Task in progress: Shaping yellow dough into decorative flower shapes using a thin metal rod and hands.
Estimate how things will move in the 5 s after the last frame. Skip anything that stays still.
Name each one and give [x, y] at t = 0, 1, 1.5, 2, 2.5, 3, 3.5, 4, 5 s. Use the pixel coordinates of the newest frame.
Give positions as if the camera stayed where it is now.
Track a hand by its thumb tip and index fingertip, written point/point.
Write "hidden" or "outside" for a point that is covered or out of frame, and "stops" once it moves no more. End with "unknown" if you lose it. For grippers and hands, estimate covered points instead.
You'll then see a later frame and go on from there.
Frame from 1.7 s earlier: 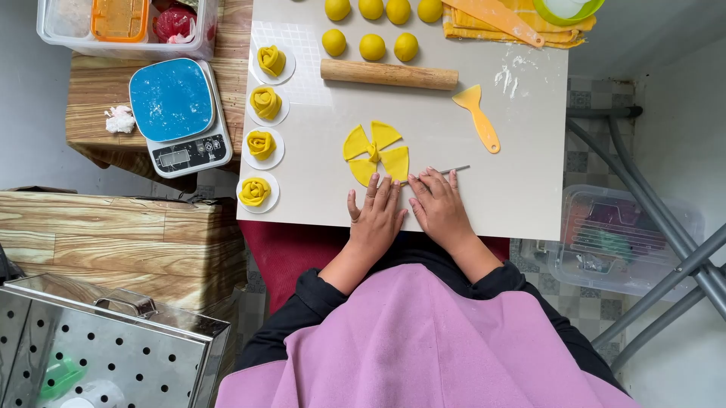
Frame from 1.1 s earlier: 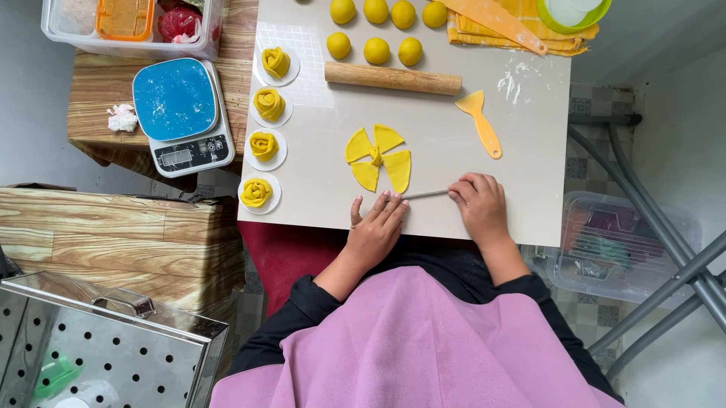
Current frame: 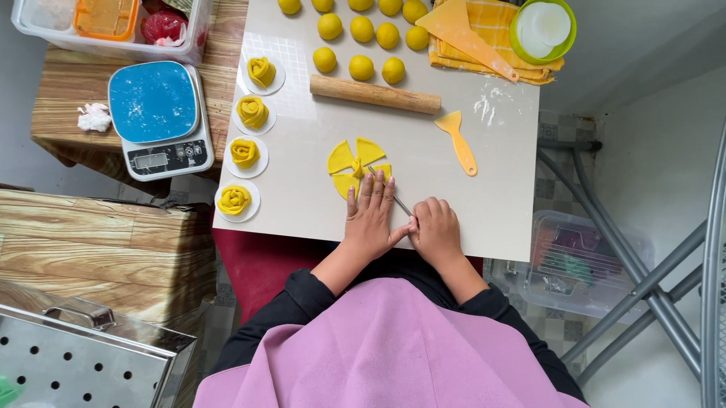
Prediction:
thin metal rod: [391, 195] [402, 190] [416, 197] [419, 171] [419, 145] [423, 152] stops
left hand: [416, 231]/[390, 181] [431, 226]/[409, 168] [434, 217]/[428, 164] [433, 201]/[433, 164] [386, 201]/[370, 163] [387, 201]/[372, 168] [365, 191]/[359, 183] [365, 189]/[354, 183] [337, 173]/[341, 164]
right hand: [411, 222]/[420, 220] [409, 211]/[421, 215] [411, 206]/[421, 203] [429, 188]/[433, 184] [390, 167]/[395, 160] [384, 169]/[389, 168] [378, 169]/[368, 167] [375, 161]/[366, 161] [363, 176]/[362, 171]

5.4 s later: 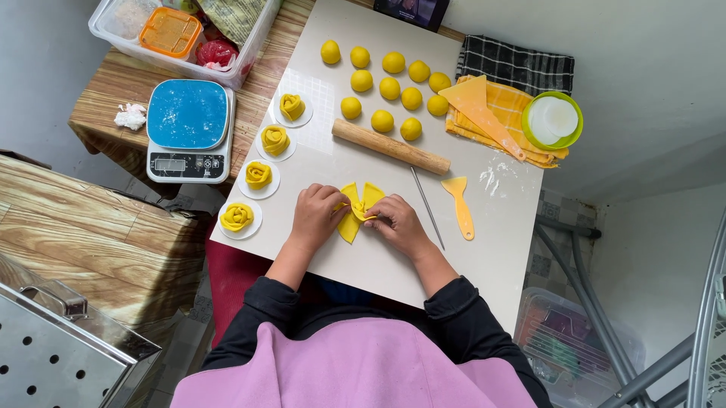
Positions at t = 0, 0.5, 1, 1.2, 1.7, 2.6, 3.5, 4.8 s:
thin metal rod: [428, 209] [428, 209] [428, 209] [428, 209] [428, 209] [428, 209] [428, 209] [388, 214]
left hand: [346, 205]/[345, 200] [350, 210]/[348, 207] [360, 220]/[362, 201] [361, 220]/[363, 208] [360, 221]/[359, 216] [350, 210]/[350, 201] [344, 193]/[352, 184] [350, 199]/[361, 182]
right hand: [364, 220]/[365, 216] [363, 221]/[364, 214] [374, 216]/[373, 211] [375, 212]/[373, 210] [377, 206]/[375, 208] [382, 209]/[375, 207] [375, 215]/[364, 198] [407, 234]/[412, 233]

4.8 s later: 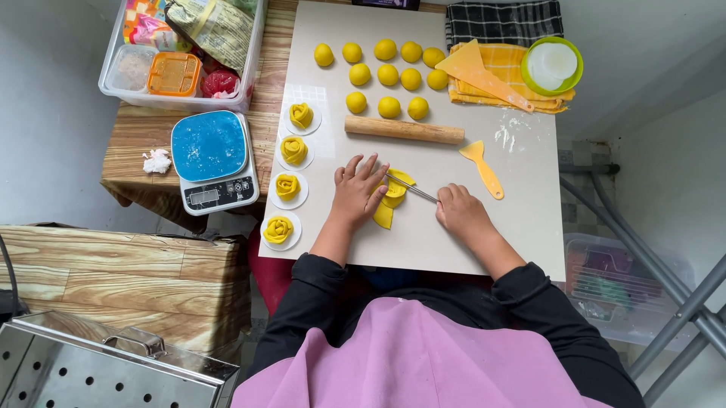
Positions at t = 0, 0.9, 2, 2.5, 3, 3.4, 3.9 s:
thin metal rod: [417, 192] [412, 185] [413, 167] [411, 160] [406, 160] [409, 186] [406, 186]
left hand: [382, 184]/[387, 166] [394, 190]/[387, 172] [408, 184]/[387, 149] [403, 171]/[386, 140] [376, 167]/[381, 136] [389, 174]/[398, 158] [394, 181]/[398, 166]
right hand: [441, 205]/[445, 203] [426, 187]/[426, 189] [432, 162]/[444, 138] [430, 149]/[451, 116] [416, 164]/[421, 166] [412, 195]/[418, 196] [412, 195]/[422, 201]

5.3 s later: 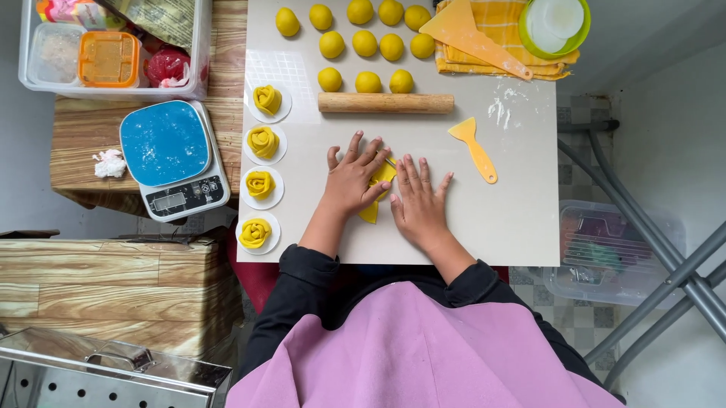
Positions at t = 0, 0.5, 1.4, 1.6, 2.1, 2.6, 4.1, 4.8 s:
thin metal rod: [397, 169] [401, 168] [411, 161] [408, 158] [420, 149] stops
left hand: [391, 182]/[389, 151] [392, 168]/[393, 145] [396, 153]/[400, 132] [367, 144]/[386, 110] [364, 151]/[367, 143] [375, 163]/[378, 153] [382, 170]/[380, 167] [376, 170]/[374, 171]
right hand: [393, 197]/[398, 163] [401, 176]/[407, 147] [426, 145]/[430, 124] [421, 146]/[418, 141] [405, 162]/[406, 156] [394, 172]/[394, 173] [396, 195]/[395, 189] [387, 196]/[389, 193]

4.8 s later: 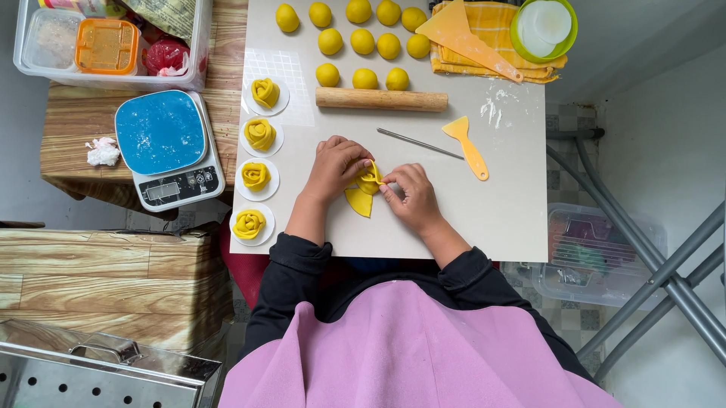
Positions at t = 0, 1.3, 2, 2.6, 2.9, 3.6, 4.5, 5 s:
left hand: [372, 159]/[370, 161] [373, 159]/[371, 160] [373, 157]/[370, 159] [374, 156]/[374, 168] [372, 157]/[370, 173] [369, 160]/[370, 172] [368, 160]/[373, 170] [356, 148]/[367, 156]
right hand: [382, 186]/[385, 183] [378, 186]/[386, 188] [376, 189]/[386, 189] [377, 192]/[381, 189] [373, 200]/[375, 196] [367, 204]/[371, 193] [384, 174]/[383, 171] [385, 173]/[378, 171]

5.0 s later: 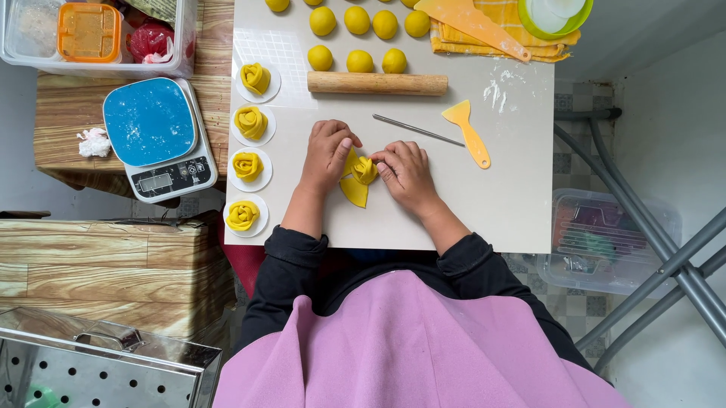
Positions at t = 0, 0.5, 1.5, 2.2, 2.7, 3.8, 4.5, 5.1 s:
thin metal rod: [419, 130] [419, 130] [419, 130] [419, 130] [415, 116] [360, 168] [341, 163] [330, 155]
left hand: [347, 137]/[360, 145] [338, 176]/[342, 155] [335, 177]/[330, 163] [334, 163]/[331, 155] [341, 175]/[338, 154] [353, 199]/[335, 169] [366, 187]/[318, 158] [359, 168]/[305, 146]
right hand: [379, 163]/[372, 160] [374, 134]/[365, 134] [343, 146]/[349, 149] [350, 150]/[350, 146] [415, 120]/[423, 105] [371, 160]/[362, 139] [353, 139]/[343, 116] [345, 130]/[329, 108]

